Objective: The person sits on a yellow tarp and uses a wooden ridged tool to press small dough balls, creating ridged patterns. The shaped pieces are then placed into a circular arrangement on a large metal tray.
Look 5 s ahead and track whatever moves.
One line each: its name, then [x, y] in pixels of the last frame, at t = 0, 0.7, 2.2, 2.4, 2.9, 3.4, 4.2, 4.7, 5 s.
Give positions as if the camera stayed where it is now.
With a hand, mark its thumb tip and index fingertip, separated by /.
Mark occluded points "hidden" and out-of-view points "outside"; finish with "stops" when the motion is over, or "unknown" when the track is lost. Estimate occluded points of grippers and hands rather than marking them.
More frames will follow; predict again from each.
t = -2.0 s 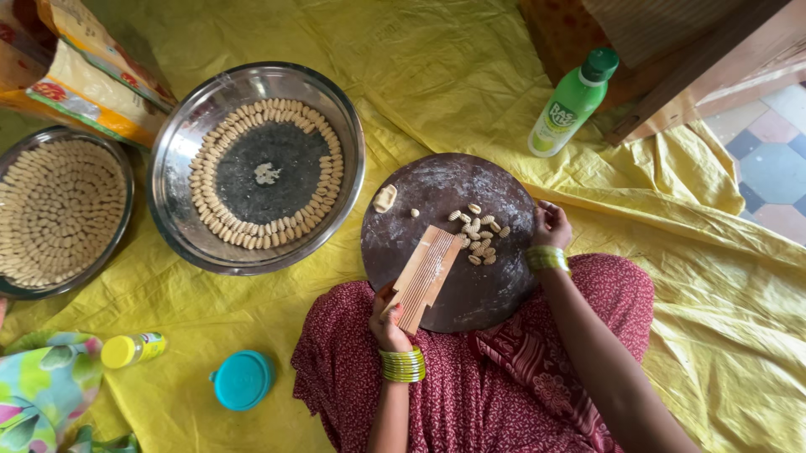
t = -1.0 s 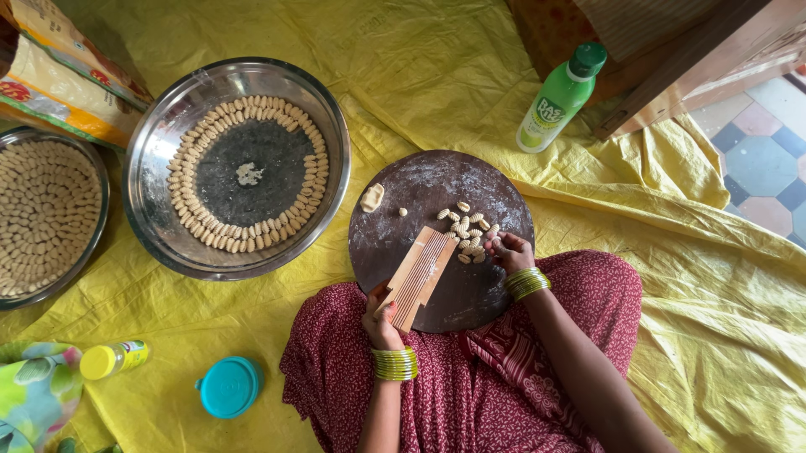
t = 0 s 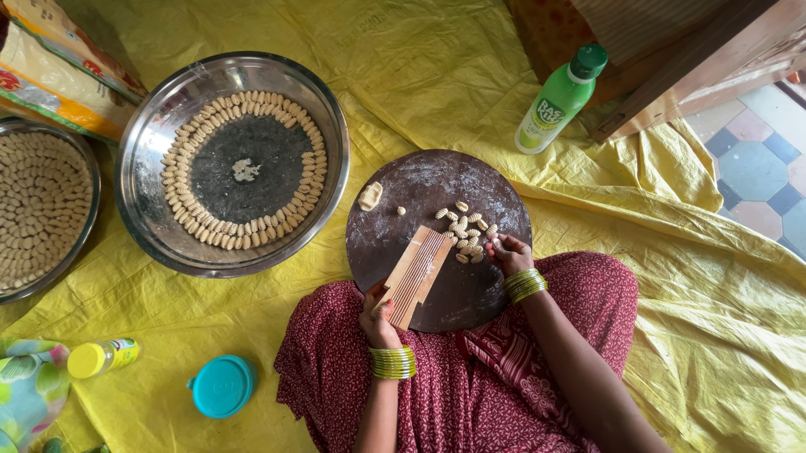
wooden ridged comb: [414, 276] [413, 276] [413, 277] [413, 277] [413, 279] [412, 279] [412, 279] [398, 273] [405, 282]
left hand: [388, 304]/[387, 284] [388, 303]/[384, 281] [388, 302]/[385, 284] [387, 303]/[385, 287] [387, 304]/[386, 288] [386, 304]/[386, 287] [385, 304]/[387, 292] [377, 307]/[368, 284] [386, 304]/[383, 286]
right hand: [496, 243]/[490, 235] [494, 240]/[499, 221] [502, 237]/[499, 231] [499, 238]/[497, 229] [495, 239]/[497, 227] [502, 235]/[498, 232] [498, 238]/[500, 230] [502, 234]/[494, 224] [485, 241]/[478, 240]

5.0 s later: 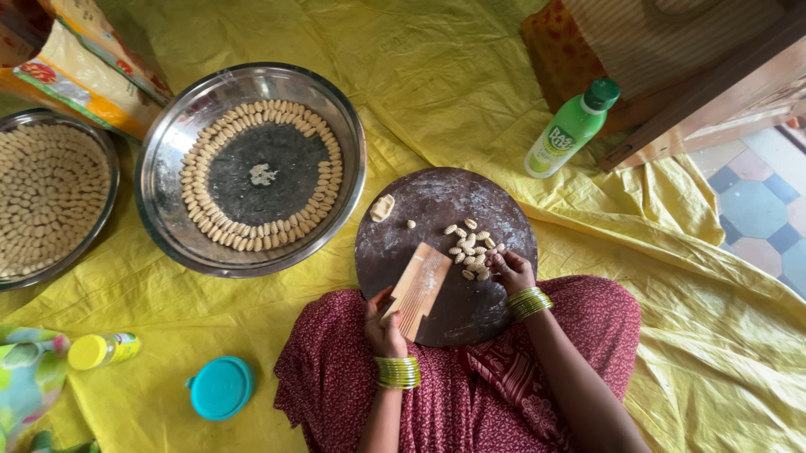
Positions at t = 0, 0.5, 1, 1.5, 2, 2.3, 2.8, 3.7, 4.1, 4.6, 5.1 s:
small dough piece: [492, 262] [461, 271] [428, 280] [424, 285] [419, 290] [420, 292] [419, 296] [423, 293] [425, 290] stops
left hand: [397, 311]/[395, 293] [391, 309]/[395, 289] [396, 317]/[389, 292] [391, 316]/[387, 279] [392, 314]/[386, 279] [392, 316]/[387, 281] [389, 315]/[388, 280] [395, 310]/[397, 291] [394, 313]/[393, 294] [388, 317]/[388, 292] [390, 323]/[387, 293]
right hand: [495, 255]/[488, 254] [438, 263]/[438, 262] [439, 277]/[433, 270] [431, 281]/[430, 276] [425, 286]/[422, 286] [427, 285]/[426, 284] [419, 299]/[434, 294] [422, 292]/[447, 299] [428, 286]/[444, 292] [433, 278]/[444, 287] [435, 285]/[436, 286]

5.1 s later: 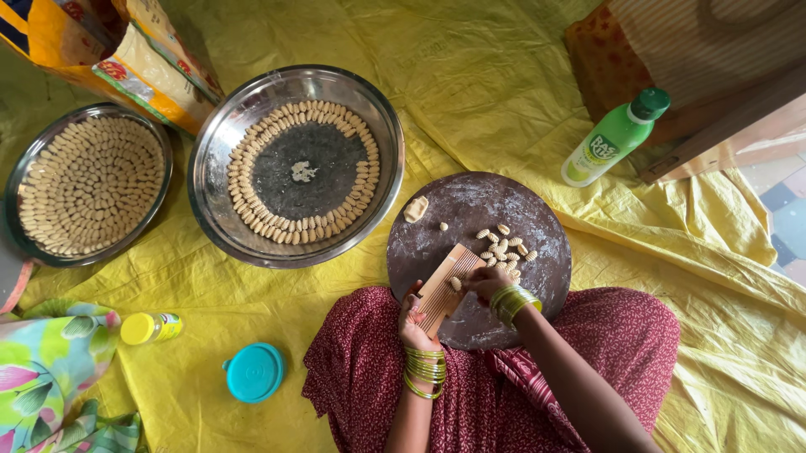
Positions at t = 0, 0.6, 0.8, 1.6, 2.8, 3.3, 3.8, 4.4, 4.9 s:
small dough piece: [455, 283] [454, 283] [485, 261] hidden hidden hidden hidden hidden hidden
small dough ball: [443, 226] [443, 226] [443, 226] hidden [542, 257] [542, 256] [545, 255] [541, 258] [536, 258]
left hand: [419, 316]/[417, 287] [416, 298]/[423, 283] [420, 313]/[418, 284] [416, 309]/[415, 289] [410, 316]/[408, 285] stops
right hand: [464, 284]/[464, 284] [453, 285]/[463, 280] [481, 263]/[488, 263] [476, 240]/[473, 231] [542, 255]/[535, 247] stops

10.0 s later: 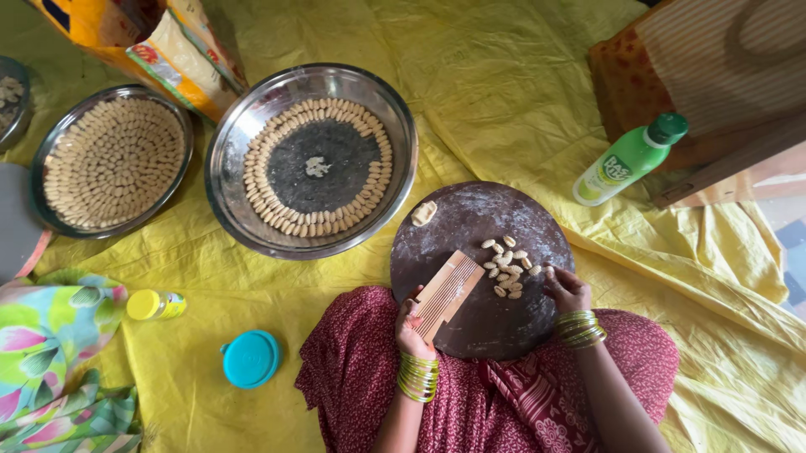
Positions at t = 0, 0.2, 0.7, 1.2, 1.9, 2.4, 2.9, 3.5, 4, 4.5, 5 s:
small dough ball: [549, 271] [547, 270] [542, 269] [542, 274] [546, 270] [543, 270] [498, 277] [463, 277] [453, 287] stops
left hand: [415, 321]/[417, 292] [413, 316]/[414, 293] [414, 312]/[416, 286] [414, 314]/[415, 284] [414, 316]/[415, 287] [413, 308]/[416, 289] [418, 314]/[419, 283] [421, 308]/[425, 277] [422, 305]/[427, 281] [419, 306]/[426, 274] [416, 304]/[420, 281]
right hand: [550, 273]/[549, 265] [550, 272]/[552, 258] [549, 268]/[542, 262] [547, 271]/[542, 265] [551, 270]/[547, 259] [542, 273]/[541, 262] [498, 276]/[494, 266] [466, 279]/[470, 273] [457, 286]/[458, 284] [451, 292]/[466, 290] [448, 292]/[470, 299]

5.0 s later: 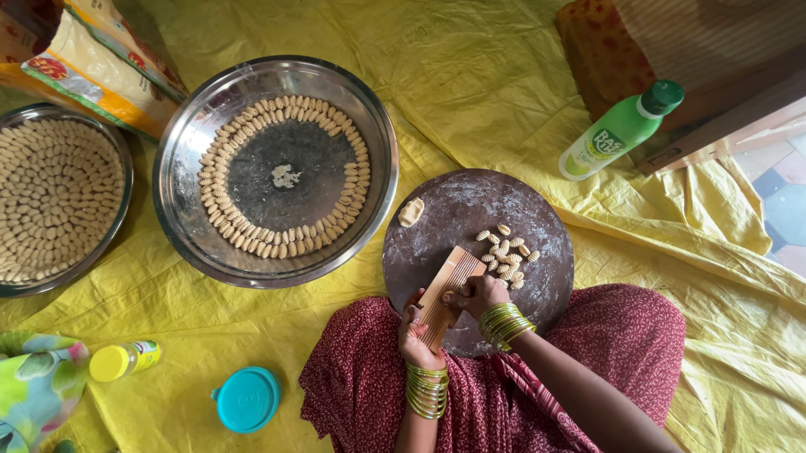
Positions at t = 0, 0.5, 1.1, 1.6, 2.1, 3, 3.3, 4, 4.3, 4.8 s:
small dough ball: [448, 297] [449, 294] [451, 288] [452, 285] [457, 288] [459, 288] [484, 270] hidden hidden hidden
left hand: [419, 322]/[418, 295] [419, 324]/[418, 291] [418, 322]/[417, 295] [418, 328]/[416, 310] [421, 335]/[419, 301] [421, 335]/[421, 309] [421, 334]/[420, 323] [403, 323]/[403, 300] [402, 313]/[400, 303] [408, 308]/[403, 308]
right hand: [447, 298]/[471, 302] [454, 292]/[477, 300] [459, 283]/[474, 291] [462, 283]/[474, 284] [464, 290]/[471, 289] [455, 296]/[475, 280] [493, 267]/[503, 264] [538, 267]/[542, 264] [518, 268]/[523, 259] [510, 261]/[515, 252]

